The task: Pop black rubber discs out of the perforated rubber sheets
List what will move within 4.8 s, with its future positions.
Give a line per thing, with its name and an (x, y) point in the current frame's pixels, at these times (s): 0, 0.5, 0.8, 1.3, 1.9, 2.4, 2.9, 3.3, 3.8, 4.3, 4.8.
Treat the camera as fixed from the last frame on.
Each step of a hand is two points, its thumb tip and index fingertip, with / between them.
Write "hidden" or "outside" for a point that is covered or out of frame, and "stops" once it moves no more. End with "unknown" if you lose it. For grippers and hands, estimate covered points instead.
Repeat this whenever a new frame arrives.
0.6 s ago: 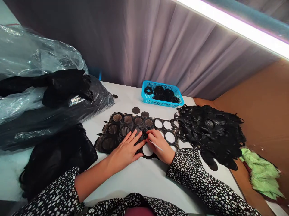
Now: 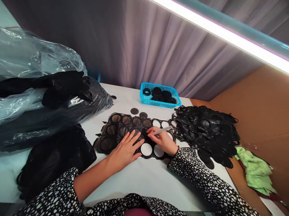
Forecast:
slim silver pick tool: (161, 130) (160, 132) (159, 133) (177, 122) (157, 120) (157, 119) (154, 121) (176, 110) (145, 117) (144, 118) (155, 107)
black rubber disc: (146, 133) (146, 133) (146, 133) (157, 125) hidden hidden hidden hidden hidden hidden hidden
black rubber disc: (147, 123) (147, 123) (147, 123) (147, 123) (146, 123) (145, 123) (145, 123) (164, 111) hidden hidden hidden
black rubber disc: (137, 122) (137, 122) (137, 122) (137, 122) (137, 122) (137, 122) (137, 122) (137, 122) (135, 121) (135, 122) (148, 109)
left hand: (141, 152)/(145, 141) (141, 153)/(145, 141) (141, 152)/(145, 142) (140, 154)/(144, 143) (144, 143)/(145, 130) (143, 143)/(145, 131) (143, 143)/(145, 131) (144, 143)/(145, 131) (133, 140)/(133, 128) stops
right hand: (150, 133)/(151, 137) (147, 137)/(150, 140) (148, 137)/(150, 140) (164, 122)/(165, 127) (147, 124)/(148, 128) (146, 123)/(147, 126) (145, 125)/(146, 128) (166, 109)/(165, 112) (134, 122)/(136, 124) (135, 124)/(139, 125) (148, 107)/(147, 110)

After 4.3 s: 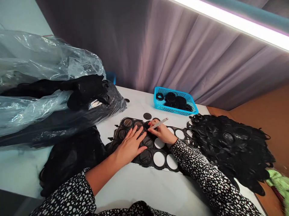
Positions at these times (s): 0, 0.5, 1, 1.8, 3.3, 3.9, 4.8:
slim silver pick tool: (159, 124) (171, 113) (148, 121) hidden hidden hidden (158, 136)
black rubber disc: (148, 126) (162, 114) hidden hidden hidden hidden hidden
left hand: (146, 147)/(147, 133) (146, 147)/(147, 134) (138, 146)/(137, 132) (136, 147)/(136, 132) (128, 146)/(128, 134) (127, 145)/(127, 132) (144, 166)/(146, 149)
right hand: (149, 129)/(153, 130) (163, 112)/(163, 116) (138, 127)/(139, 129) (147, 117)/(145, 120) (131, 120)/(131, 122) unknown

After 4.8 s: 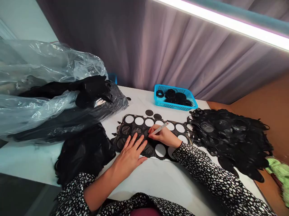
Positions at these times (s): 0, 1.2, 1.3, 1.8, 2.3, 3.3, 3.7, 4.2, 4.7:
slim silver pick tool: (159, 129) (167, 112) (153, 121) (147, 128) (151, 121) (147, 128) (147, 129) (147, 128) (144, 151)
left hand: (146, 157)/(148, 142) (142, 163)/(145, 147) (140, 157)/(140, 141) (137, 156)/(137, 143) stops
right hand: (149, 136)/(151, 136) (157, 115)/(158, 117) (145, 124)/(146, 126) (137, 136)/(142, 136) (141, 128)/(141, 130) (136, 136)/(141, 137) (136, 136)/(141, 137) (136, 136)/(140, 137) (135, 141)/(135, 143)

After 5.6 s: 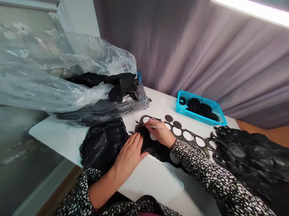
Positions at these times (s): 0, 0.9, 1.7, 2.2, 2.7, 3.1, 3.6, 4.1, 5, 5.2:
slim silver pick tool: (154, 127) (150, 135) (151, 142) (150, 142) (154, 135) (165, 149) (165, 148) (168, 143) (179, 152) (179, 152)
left hand: (148, 153)/(144, 138) (147, 156)/(142, 139) (138, 165)/(139, 153) (135, 165)/(138, 153) (135, 163)/(137, 153) (147, 167)/(148, 154) (147, 167)/(149, 156) (145, 165)/(149, 156) (159, 168)/(162, 159) (158, 168)/(161, 159)
right hand: (149, 125)/(148, 127) (142, 136)/(144, 138) (141, 144)/(141, 147) (139, 148)/(142, 150) (151, 133)/(149, 135) (155, 147)/(155, 149) (152, 151)/(156, 155) (163, 140)/(161, 142) (166, 154)/(168, 157) (165, 154)/(168, 159)

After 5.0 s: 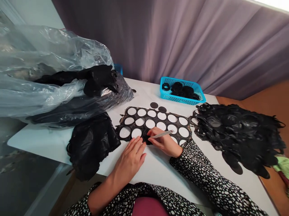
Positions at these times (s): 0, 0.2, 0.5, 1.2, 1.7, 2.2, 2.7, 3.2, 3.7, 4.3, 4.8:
slim silver pick tool: (161, 134) (160, 134) (160, 136) (274, 131) (213, 151) (206, 151) (198, 160) (209, 131) (202, 134) (226, 114) (200, 120)
left hand: (145, 152)/(147, 144) (144, 152)/(147, 144) (144, 152)/(147, 144) (146, 147)/(149, 143) (181, 160)/(184, 148) (179, 159)/(183, 148) (177, 158)/(183, 149) (181, 149)/(184, 136) (181, 148)/(183, 134) (181, 147)/(183, 133) (183, 138)/(183, 125)
right hand: (149, 138)/(151, 141) (149, 138)/(152, 142) (148, 140)/(151, 143) (245, 123)/(247, 131) (196, 144)/(196, 148) (189, 146)/(191, 150) (194, 144)/(188, 141) (195, 129)/(193, 131) (187, 132)/(189, 136) (213, 110)/(210, 113) (187, 120)/(188, 123)

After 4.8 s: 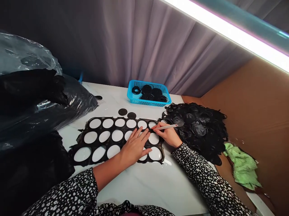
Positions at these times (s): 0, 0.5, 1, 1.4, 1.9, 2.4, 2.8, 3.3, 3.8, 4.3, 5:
slim silver pick tool: (166, 127) (166, 130) (160, 136) (186, 108) (155, 125) (148, 132) (172, 110) (157, 138) (156, 141) (156, 146) (155, 154)
left hand: (152, 148)/(152, 134) (151, 149)/(151, 134) (152, 149)/(151, 134) (151, 150)/(150, 135) (143, 149)/(142, 136) (143, 149)/(143, 136) (143, 150)/(143, 136) (139, 162)/(141, 147) unknown
right hand: (155, 129)/(156, 132) (155, 130)/(155, 134) (153, 132)/(152, 133) (174, 106)/(174, 110) (143, 129)/(145, 132) (142, 132)/(141, 133) (166, 108)/(166, 111) (144, 142)/(148, 145) (142, 144)/(147, 147) (143, 145)/(147, 148) (144, 148)/(144, 150)

